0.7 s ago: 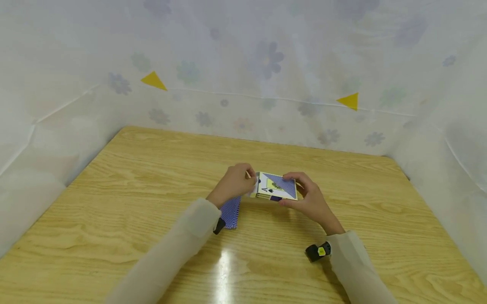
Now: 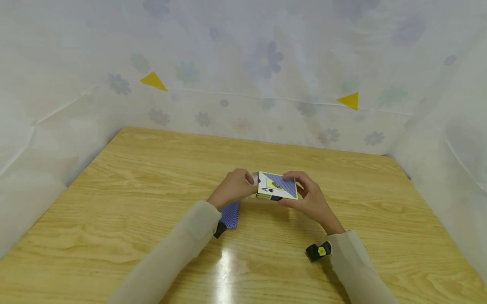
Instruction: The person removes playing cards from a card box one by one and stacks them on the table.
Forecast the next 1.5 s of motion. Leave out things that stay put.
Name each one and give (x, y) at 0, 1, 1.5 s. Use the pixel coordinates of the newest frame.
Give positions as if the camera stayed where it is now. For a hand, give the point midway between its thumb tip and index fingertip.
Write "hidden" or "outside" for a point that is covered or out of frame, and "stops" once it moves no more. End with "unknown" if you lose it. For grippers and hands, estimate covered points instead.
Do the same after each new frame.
left hand: (257, 188) (248, 184) (231, 179)

